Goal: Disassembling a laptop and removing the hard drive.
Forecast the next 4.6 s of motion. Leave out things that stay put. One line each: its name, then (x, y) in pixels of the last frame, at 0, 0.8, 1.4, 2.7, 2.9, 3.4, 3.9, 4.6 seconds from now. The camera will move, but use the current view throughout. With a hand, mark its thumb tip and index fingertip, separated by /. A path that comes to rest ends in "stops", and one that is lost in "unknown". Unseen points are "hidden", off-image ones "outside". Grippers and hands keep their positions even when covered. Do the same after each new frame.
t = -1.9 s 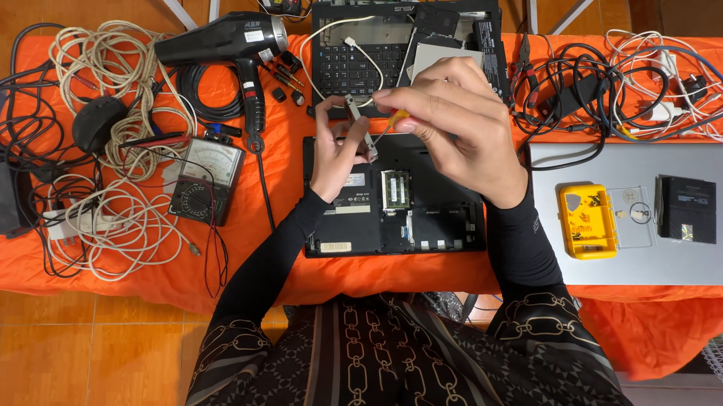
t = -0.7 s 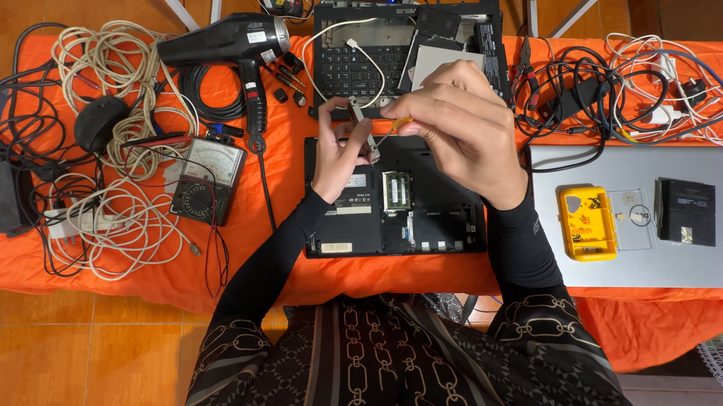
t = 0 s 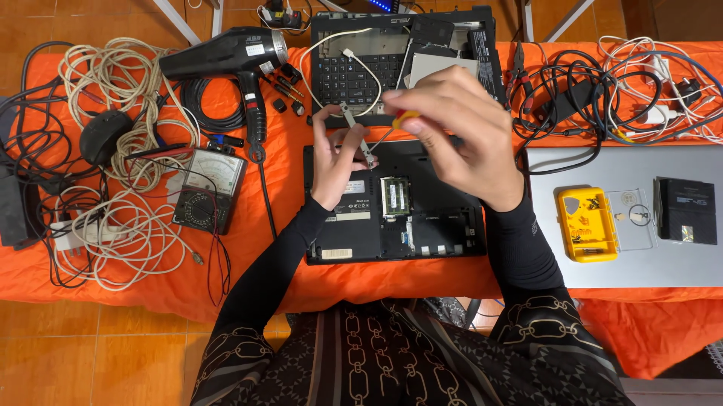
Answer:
silver hard drive in metal caddy: (358, 135) (360, 144) (360, 147) (367, 148) (366, 148) (366, 149) (356, 145) (369, 137)
screwdriver with red and yellow handle: (402, 120) (373, 126) (367, 124) (370, 129) (369, 128) (370, 127) (368, 130) (496, 180)
left hand: (358, 130)/(341, 110) (356, 147)/(343, 107) (341, 150)/(339, 104) (363, 147)/(349, 106) (357, 143)/(352, 109) (363, 154)/(358, 113) (357, 151)/(355, 109) (340, 123)/(379, 111)
right hand: (404, 116)/(395, 95) (374, 205)/(355, 93) (372, 192)/(353, 98) (380, 211)/(348, 94) (377, 204)/(352, 105) (377, 191)/(354, 111) (366, 204)/(348, 97) (540, 158)/(515, 152)

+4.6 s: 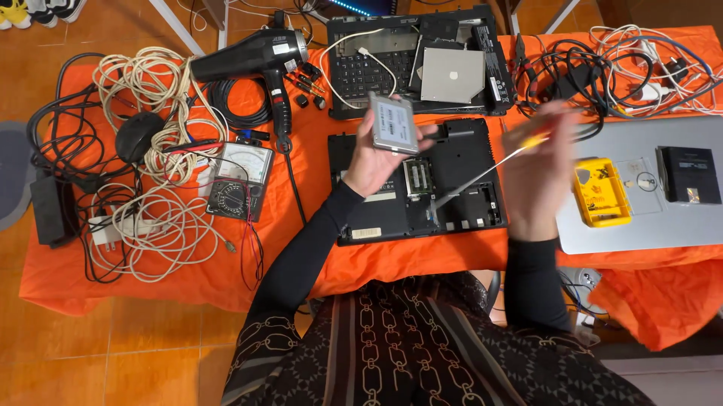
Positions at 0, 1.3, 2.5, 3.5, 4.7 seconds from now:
silver hard drive in metal caddy: (393, 123) (425, 149) (421, 142) (379, 116) (333, 128)
screwdriver with red and yellow handle: (522, 148) (417, 217) (417, 213) (548, 177) (524, 201)
left hand: (367, 109)/(401, 99) (406, 127)/(444, 138) (403, 123)/(443, 147) (357, 112)/(371, 90) (310, 123)/(324, 114)
right hand: (564, 121)/(539, 119) (432, 178)/(409, 184) (437, 175)/(414, 183) (568, 179)/(567, 183) (480, 134)/(478, 130)

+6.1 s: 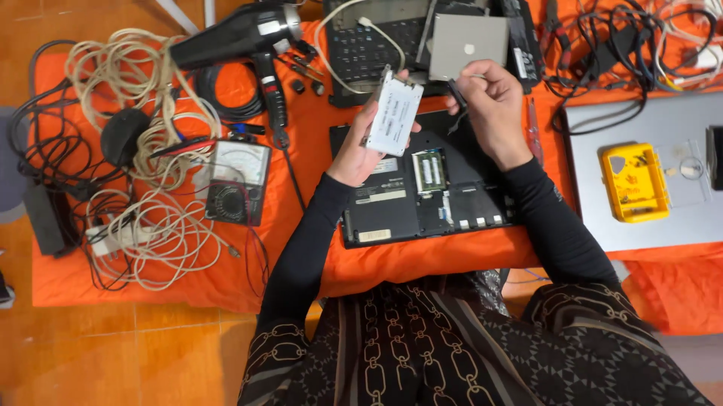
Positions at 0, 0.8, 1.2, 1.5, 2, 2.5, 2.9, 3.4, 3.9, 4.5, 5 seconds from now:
silver hard drive in metal caddy: (393, 115) (428, 128) (435, 130) (432, 119) (428, 115) (423, 116) (421, 117) (419, 97) (432, 78) (449, 71) (473, 108)
small black drive connector with cable: (458, 98) (471, 84) (462, 94) (456, 84) (448, 77) (444, 83) (439, 83) (404, 56) (396, 72) (414, 66) (433, 107)
left hand: (370, 99)/(398, 73) (410, 108)/(434, 95) (416, 108)/(443, 106) (413, 103)/(445, 117) (408, 96)/(441, 107) (402, 99)/(435, 108) (402, 97)/(435, 104) (413, 99)/(402, 57) (411, 85)/(377, 38) (399, 74)/(409, 64) (440, 118)/(440, 101)
right hand: (464, 77)/(461, 74) (479, 80)/(465, 71) (470, 89)/(455, 83) (464, 88)/(455, 76) (459, 81)/(452, 67) (452, 89)/(445, 76) (448, 90)/(441, 73) (425, 148)/(436, 61) (444, 103)/(445, 77) (477, 69)/(470, 48) (500, 101)/(492, 87)

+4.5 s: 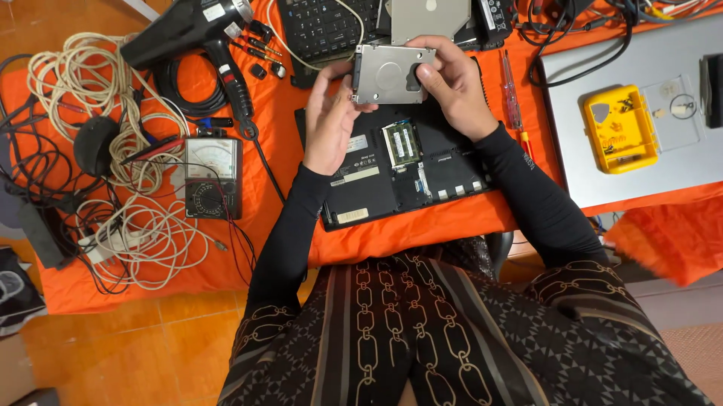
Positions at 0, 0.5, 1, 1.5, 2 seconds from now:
silver hard drive in metal caddy: (392, 74) (421, 109) (443, 143) (453, 148) (448, 152)
small black drive connector with cable: (357, 73) (381, 112) (413, 143) (401, 151) (416, 156)
left hand: (343, 84)/(354, 70) (387, 124)/(390, 103) (418, 154)/(425, 144) (409, 169)/(401, 141) (425, 181)/(410, 141)
right hand: (419, 70)/(411, 48) (446, 99)/(439, 85) (452, 169)/(449, 116) (454, 174)/(459, 123) (454, 178)/(449, 130)

